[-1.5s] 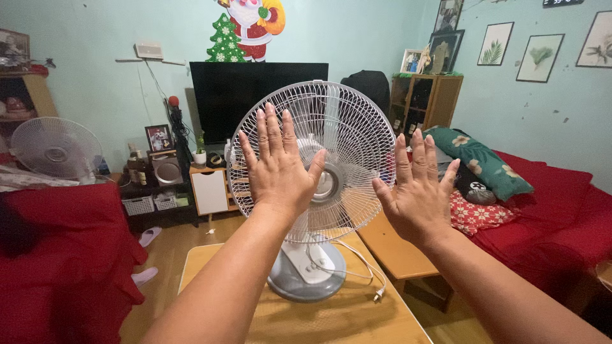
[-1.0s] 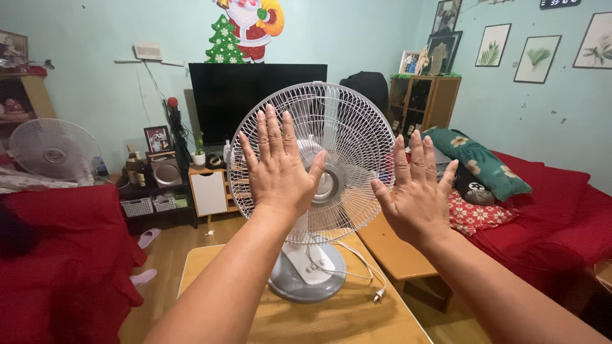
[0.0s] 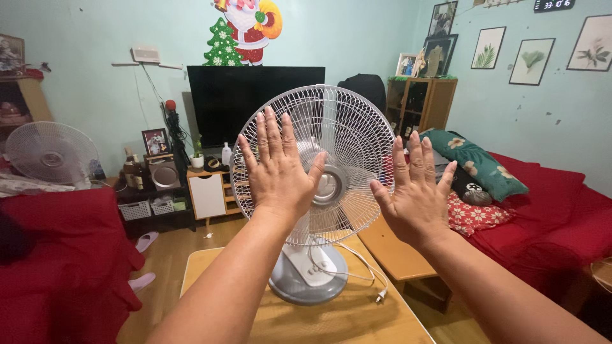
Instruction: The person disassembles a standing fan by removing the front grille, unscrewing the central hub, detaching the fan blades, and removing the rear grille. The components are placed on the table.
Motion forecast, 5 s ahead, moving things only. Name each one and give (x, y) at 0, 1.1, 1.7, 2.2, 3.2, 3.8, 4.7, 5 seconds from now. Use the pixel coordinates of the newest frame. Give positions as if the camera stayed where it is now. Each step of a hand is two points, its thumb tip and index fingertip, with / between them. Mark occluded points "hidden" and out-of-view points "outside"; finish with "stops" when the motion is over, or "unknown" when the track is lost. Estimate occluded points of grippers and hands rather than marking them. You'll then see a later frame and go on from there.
left hand: (322, 154)/(281, 114) (320, 157)/(293, 120) (342, 145)/(325, 110) (345, 137)/(330, 101) (234, 129)/(230, 130) (221, 158)/(236, 168) (233, 159)/(236, 171) (231, 156)/(235, 165)
right hand: (374, 184)/(401, 141) (372, 182)/(395, 141) (375, 176)/(395, 146) (380, 161)/(395, 138) (305, 121)/(316, 88) (246, 147)/(244, 106) (252, 153)/(254, 110) (253, 153)/(255, 110)

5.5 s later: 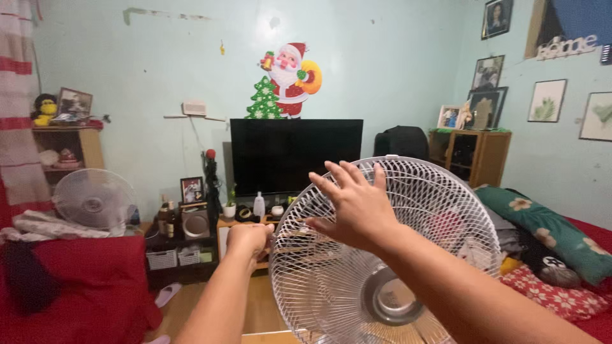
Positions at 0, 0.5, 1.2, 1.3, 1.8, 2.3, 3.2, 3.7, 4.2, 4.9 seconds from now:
front wire fan grille: (393, 286) (388, 281) (376, 275) (378, 277) (374, 276) (380, 277) (377, 274) (377, 276) (379, 273) (382, 269)
left hand: (273, 225)/(272, 230) (338, 165)/(326, 166) (407, 158)/(390, 154) (412, 161)/(393, 159) (454, 180)/(431, 172) (475, 240)/(456, 188) (475, 241)/(459, 191) (473, 233)/(462, 176) (472, 322)/(489, 279) (460, 342)/(474, 319)
right hand: (307, 225)/(314, 172) (393, 175)/(402, 155) (454, 196)/(454, 187) (461, 206)/(461, 196) (475, 231)/(461, 243) (477, 219)/(466, 228) (477, 221)/(467, 227) (497, 259)/(476, 264) (472, 325)/(456, 322) (457, 333)/(443, 331)

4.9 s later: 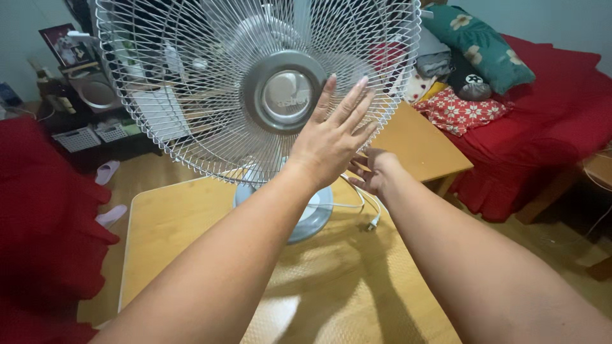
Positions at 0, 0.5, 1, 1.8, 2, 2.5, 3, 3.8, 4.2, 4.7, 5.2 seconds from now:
front wire fan grille: (282, 88) (282, 86) (283, 91) (241, 71) (248, 67) (289, 89) (288, 84) (295, 82) (300, 82) (269, 84) (252, 86)
left hand: (355, 144)/(372, 120) (353, 143)/(369, 117) (350, 140)/(367, 113) (215, 109)/(182, 43) (147, 97)/(94, 49) (185, 161)/(183, 158) (196, 169)/(221, 171) (220, 171)/(227, 166) (221, 168)/(225, 167) (107, 130)/(192, 123) (59, 64)/(91, 85)
right hand: (365, 145)/(354, 146) (359, 143)/(345, 149) (366, 132)/(339, 136) (195, 68)/outside (169, 108)/(152, 36) (174, 159)/(134, 105) (168, 171)/(129, 119) (181, 160)/(134, 115) (179, 156)/(133, 113) (186, 100)/(175, 34) outside

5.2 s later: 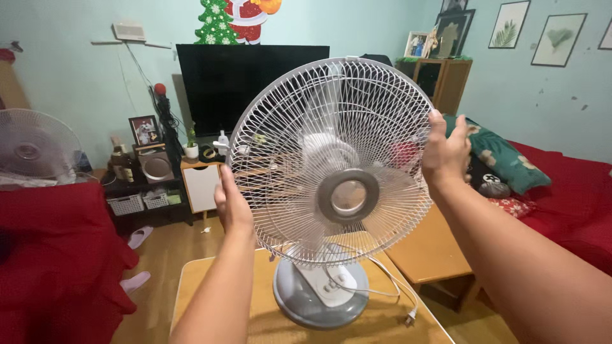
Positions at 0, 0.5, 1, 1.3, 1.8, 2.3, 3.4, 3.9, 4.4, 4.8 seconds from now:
front wire fan grille: (346, 188) (353, 189) (355, 189) (363, 197) (340, 246) (279, 311) outside outside outside outside
left hand: (223, 168)/(223, 178) (264, 145)/(242, 150) (267, 147)/(225, 156) (269, 151)/(226, 160) (220, 187)/(206, 195) (108, 277)/(129, 270) outside outside outside outside
right hand: (434, 113)/(467, 117) (447, 125)/(429, 139) (426, 121)/(448, 139) (438, 125)/(456, 145) (439, 170)/(445, 194) (414, 233)/(390, 245) outside/(363, 327) outside outside outside

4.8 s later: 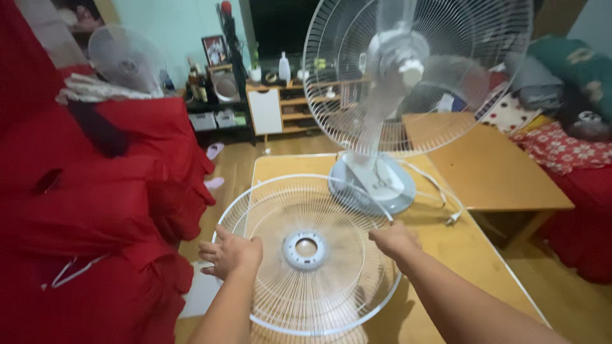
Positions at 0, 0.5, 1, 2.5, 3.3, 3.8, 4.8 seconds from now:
front wire fan grille: (306, 250) (344, 182) stops
white fan hub cap: (410, 73) (410, 73) (410, 73) (392, 65) stops
translucent fan blades: (405, 63) (405, 63) (405, 63) (388, 60) (391, 66) stops
left hand: (255, 241)/(214, 226) (328, 156)/(298, 120) (393, 96)/(374, 54) (377, 52)/(360, 31) (387, 60)/(376, 64) (388, 55)/(381, 63) (390, 55)/(383, 59)
right hand: (370, 237)/(390, 224) (393, 157)/(422, 117) (425, 99)/(453, 51) (381, 81)/(402, 58) (381, 81)/(408, 63) (384, 78)/(398, 63) (388, 78)/(400, 65)

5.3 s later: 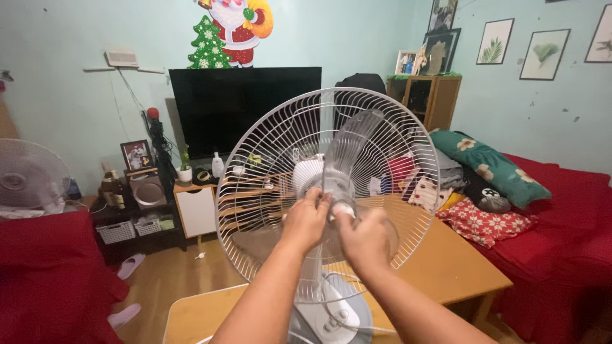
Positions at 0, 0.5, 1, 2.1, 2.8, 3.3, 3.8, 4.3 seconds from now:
fan body with rear grille: (314, 250) (314, 250) (314, 250) (305, 239) (304, 241) (302, 244) stops
right hand: (337, 206)/(365, 218) (344, 197)/(326, 229) (338, 199)/(336, 228) (333, 208)/(357, 202) (352, 196)/(367, 207) (331, 210)/(358, 205) (331, 211)/(358, 208) (336, 210)/(360, 214)

